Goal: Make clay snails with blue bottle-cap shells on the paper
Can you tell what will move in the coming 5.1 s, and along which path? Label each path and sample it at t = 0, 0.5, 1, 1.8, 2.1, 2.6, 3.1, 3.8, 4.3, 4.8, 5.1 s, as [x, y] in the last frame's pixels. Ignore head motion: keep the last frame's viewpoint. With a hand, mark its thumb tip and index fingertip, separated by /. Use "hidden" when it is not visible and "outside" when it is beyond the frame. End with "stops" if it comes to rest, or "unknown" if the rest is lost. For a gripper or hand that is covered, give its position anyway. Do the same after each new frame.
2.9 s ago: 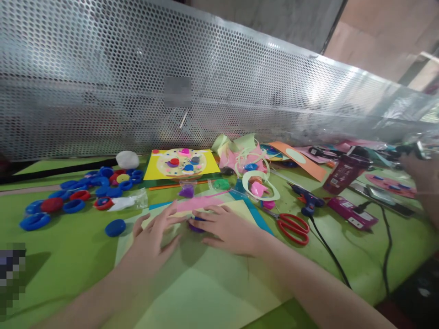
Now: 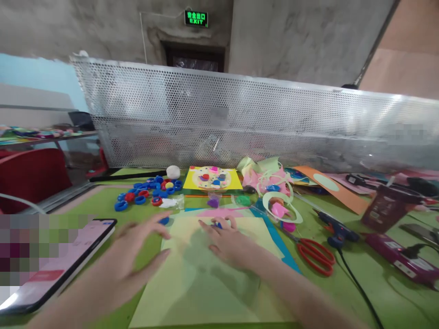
purple clay snail body: hidden [219, 232] [211, 230] [212, 238] [212, 239] [213, 238] [213, 237] stops
bag of green clay: [242, 200] [242, 200] [242, 200] [242, 200] [242, 200] [242, 200] [242, 200] [242, 200] [242, 200] [240, 208] [241, 211]
right hand: [210, 245]/[201, 222] [217, 245]/[202, 229] [220, 248]/[214, 224] [222, 246]/[211, 231] [222, 245]/[211, 233] [222, 244]/[211, 229] [222, 243]/[212, 228] [221, 242]/[211, 225] [243, 210]/[239, 197] [236, 210]/[239, 201] [238, 215]/[240, 203]

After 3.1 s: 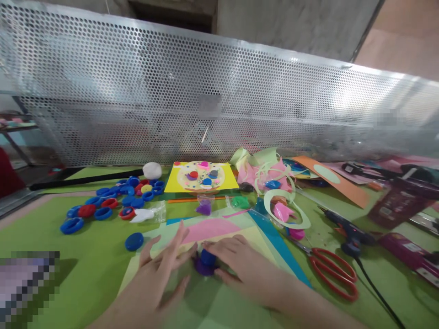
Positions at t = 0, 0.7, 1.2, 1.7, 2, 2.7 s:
bag of green clay: [239, 202] [239, 202] [239, 203] [236, 213] [237, 217] [207, 253]
left hand: [181, 271]/[186, 230] [184, 267]/[191, 229] [185, 261]/[193, 229] unknown
right hand: [216, 274]/[202, 250] [215, 272]/[200, 247] [241, 217]/[235, 201] [232, 218]/[235, 205] [235, 225]/[237, 207] [211, 257]/[204, 242]

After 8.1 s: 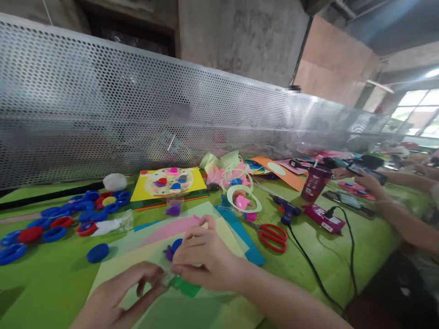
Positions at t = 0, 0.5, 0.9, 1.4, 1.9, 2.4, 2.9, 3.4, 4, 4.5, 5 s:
bag of green clay: [184, 284] [179, 278] [179, 290] [170, 263] [172, 267] [171, 267] [171, 270] [176, 285] [176, 289] [175, 275] [183, 269]
left hand: [165, 281]/[161, 276] [158, 276]/[153, 287] [159, 277]/[151, 295] [154, 258]/[152, 265] [157, 268]/[158, 271] [159, 270]/[160, 272] [157, 268]/[154, 276] [161, 265]/[151, 295] [163, 279]/[155, 300] [162, 291]/[154, 303] [165, 276]/[159, 293]
right hand: [169, 268]/[175, 276] [167, 267]/[175, 269] [161, 279]/[168, 270] [208, 212]/[207, 213] [208, 215]/[206, 220] [195, 229]/[200, 231] [179, 251]/[177, 242] [170, 264]/[174, 268] [168, 284]/[166, 270] [157, 311]/[155, 265] [173, 266]/[173, 266]

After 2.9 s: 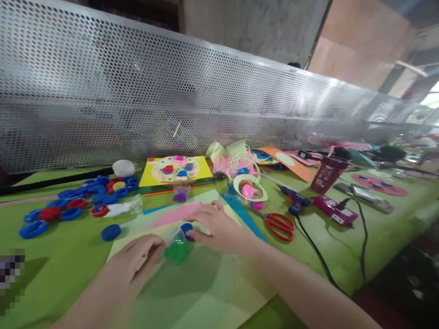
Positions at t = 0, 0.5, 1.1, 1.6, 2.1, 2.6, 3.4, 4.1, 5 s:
bag of green clay: [178, 250] [184, 265] [183, 268] [182, 256] [190, 250] [195, 260] [219, 210] stops
bag of light pink clay: hidden hidden hidden hidden hidden hidden hidden [216, 176] [158, 201]
blue bottle cap: [110, 232] [110, 232] [110, 232] [110, 232] [110, 232] [110, 232] [126, 230] [137, 237] [134, 240]
left hand: [165, 248]/[162, 255] [168, 246]/[160, 272] [171, 259]/[164, 276] [170, 269]/[163, 279] [172, 256]/[168, 271] [175, 257]/[171, 271] [129, 228]/[130, 227] [140, 234]/[141, 232] [150, 230]/[153, 229]
right hand: [186, 234]/[184, 225] [177, 246]/[181, 249] [175, 263]/[173, 250] [166, 287]/[163, 246] [180, 247]/[180, 248] [185, 235]/[189, 250] [216, 198]/[218, 190] [219, 195]/[215, 186] [160, 202]/[162, 195]

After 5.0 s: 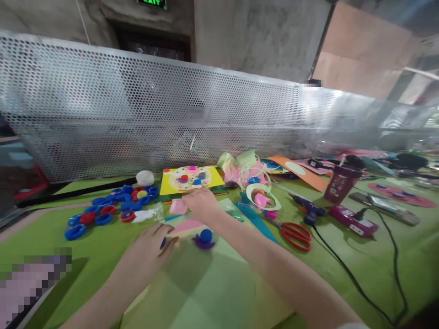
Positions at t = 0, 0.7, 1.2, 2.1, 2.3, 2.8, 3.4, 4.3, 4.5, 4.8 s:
bag of light pink clay: [179, 207] [191, 227] [195, 248] [200, 235] [200, 234] [196, 243] [195, 235] [207, 263] [204, 254] [221, 217]
left hand: [175, 235]/[175, 234] [184, 255]/[195, 235] [179, 248]/[187, 251] [176, 238]/[173, 222] [179, 242]/[147, 200] [188, 245]/[152, 200] [167, 238]/[172, 226] [177, 257]/[185, 271] [172, 250]/[178, 263] [158, 230]/[169, 232]
right hand: [181, 209]/[182, 203] [186, 258]/[196, 261] [199, 243]/[219, 247] [202, 247]/[194, 231] [205, 243]/[199, 238] [201, 250]/[199, 247] [200, 239]/[201, 235] [188, 278]/[205, 273] [192, 262]/[206, 262] [210, 206]/[217, 217]

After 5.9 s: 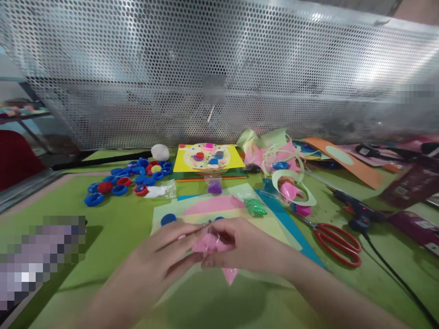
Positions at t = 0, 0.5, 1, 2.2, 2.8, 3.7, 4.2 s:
bag of light pink clay: [221, 253] [221, 242] [243, 203] [213, 263] [208, 246] [212, 250] hidden
small piece of pink clay: [199, 245] [194, 236] [179, 236] [178, 242] stops
left hand: [184, 248]/[204, 234] [177, 243]/[184, 241] [178, 232]/[180, 245] [190, 247]/[198, 214] [193, 236]/[195, 236] [197, 253]/[186, 279] unknown
right hand: [200, 266]/[214, 254] [205, 231]/[227, 243] [235, 188]/[239, 197] [192, 302]/[177, 257] [200, 236]/[202, 256] [192, 255]/[203, 253] unknown

